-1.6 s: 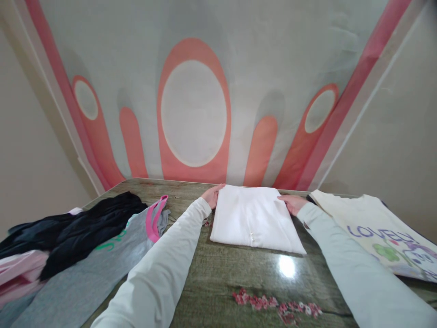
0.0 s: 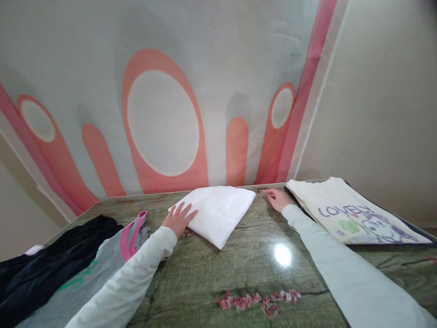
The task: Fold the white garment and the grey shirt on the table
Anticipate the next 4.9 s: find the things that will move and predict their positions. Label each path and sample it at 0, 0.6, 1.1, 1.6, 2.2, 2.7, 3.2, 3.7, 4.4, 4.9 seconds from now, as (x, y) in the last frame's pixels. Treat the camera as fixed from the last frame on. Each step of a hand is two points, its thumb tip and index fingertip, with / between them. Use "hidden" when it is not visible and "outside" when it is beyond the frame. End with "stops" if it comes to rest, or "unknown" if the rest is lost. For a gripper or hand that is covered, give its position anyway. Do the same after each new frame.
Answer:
white garment: (216, 212) (213, 209) (212, 208) (214, 211) (226, 217) (229, 217) (224, 214) (204, 277) (227, 267) (232, 271)
left hand: (182, 221)/(199, 211) (217, 237)/(219, 234) (216, 233)/(217, 235) (220, 248)/(225, 244) (199, 202)/(197, 191) (202, 194)/(197, 187) (207, 181)/(207, 177) (129, 285)/(184, 254) (221, 227)/(222, 212) (219, 214)/(218, 203)
right hand: (269, 197)/(264, 193) (252, 204)/(246, 201) (254, 202)/(247, 200) (249, 200)/(249, 199) (250, 192)/(250, 184) (248, 192)/(248, 185) (246, 185)/(245, 180) outside (243, 220)/(239, 209) (241, 204)/(237, 198)

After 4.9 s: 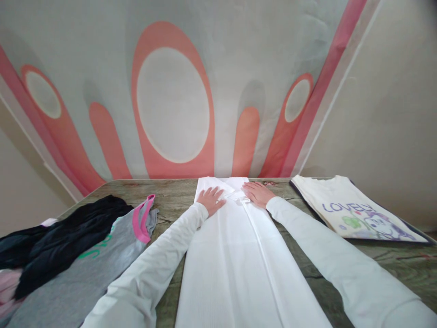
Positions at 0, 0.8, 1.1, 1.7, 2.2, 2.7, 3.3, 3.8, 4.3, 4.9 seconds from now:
white garment: (236, 253) (238, 266) (239, 268) (240, 269) (240, 267) (239, 264) (238, 266) (240, 259) stops
left hand: (225, 202)/(223, 191) (239, 204)/(245, 201) (239, 199)/(240, 197) (236, 194)/(238, 193) (233, 195)/(236, 192) (229, 199)/(232, 198) (265, 222)/(268, 216) (262, 220)/(262, 209) stops
right hand: (247, 194)/(242, 189) outside/(279, 316) outside/(278, 315) (301, 327)/(283, 309) outside outside (297, 246)/(284, 233) (270, 224)/(260, 212) (268, 224)/(260, 213) (282, 234)/(265, 228)

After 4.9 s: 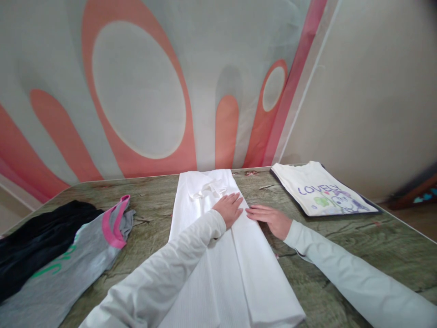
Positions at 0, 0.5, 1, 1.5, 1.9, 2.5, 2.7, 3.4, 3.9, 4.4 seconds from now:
white garment: (220, 250) (220, 250) (220, 255) (221, 252) (217, 258) (214, 252) (213, 251) (214, 252) (216, 248) (230, 232)
left hand: (243, 210)/(243, 199) (245, 210)/(247, 201) (256, 226)/(256, 210) (241, 213)/(238, 207) (235, 221)/(234, 215) (195, 214)/(194, 198) unknown
right hand: (262, 221)/(246, 217) (277, 233)/(259, 232) (280, 242)/(268, 249) (279, 255)/(270, 263) (272, 232)/(260, 226) (239, 213)/(234, 206) (240, 215)/(235, 208) (240, 229)/(233, 216) (260, 295)/(240, 269) (294, 242)/(274, 231)

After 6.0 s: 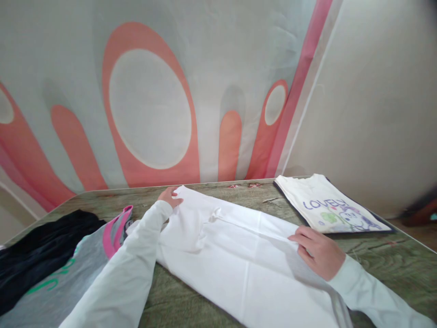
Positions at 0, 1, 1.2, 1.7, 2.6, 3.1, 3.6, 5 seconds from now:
white garment: (236, 252) (233, 246) (228, 245) (225, 250) (232, 250) (230, 248) (230, 250) (226, 246)
left hand: (182, 199)/(177, 190) (234, 221)/(236, 220) (237, 215)/(236, 216) (237, 212)/(238, 213) (240, 220)/(239, 219) (209, 200)/(208, 195) (200, 200)/(198, 191) (237, 220)/(240, 220)
right hand: (302, 243)/(289, 241) (298, 253)/(288, 249) (256, 267)/(248, 240) (227, 222)/(226, 218) (281, 242)/(290, 241) (312, 263)/(307, 257) (301, 249)/(290, 245) (295, 241)/(290, 242)

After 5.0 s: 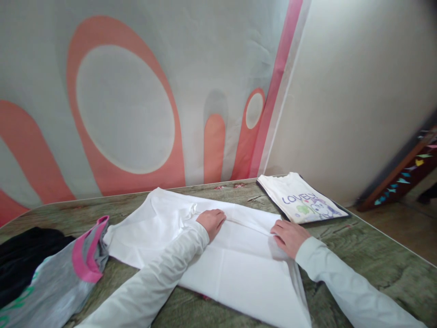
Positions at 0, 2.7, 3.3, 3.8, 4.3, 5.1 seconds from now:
white garment: (215, 248) (200, 235) (205, 234) (206, 236) (219, 255) (218, 248)
left hand: (225, 221)/(227, 221) (263, 208)/(264, 207) (275, 215)/(269, 217) (274, 226)/(269, 227) (253, 218)/(254, 212) (229, 225)/(228, 209)

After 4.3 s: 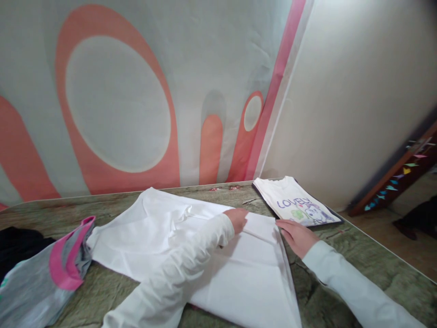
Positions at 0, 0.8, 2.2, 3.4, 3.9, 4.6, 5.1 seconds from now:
white garment: (212, 260) (211, 253) (213, 255) (212, 259) (181, 263) (176, 262) (189, 260)
left hand: (247, 222)/(249, 215) (223, 228)/(222, 211) (176, 275)/(172, 245) (187, 292)/(184, 258) (138, 264)/(144, 227) outside/(141, 291) (138, 308)/(150, 258)
right hand: (283, 229)/(275, 223) (261, 236)/(259, 220) (253, 228)/(253, 225) unknown

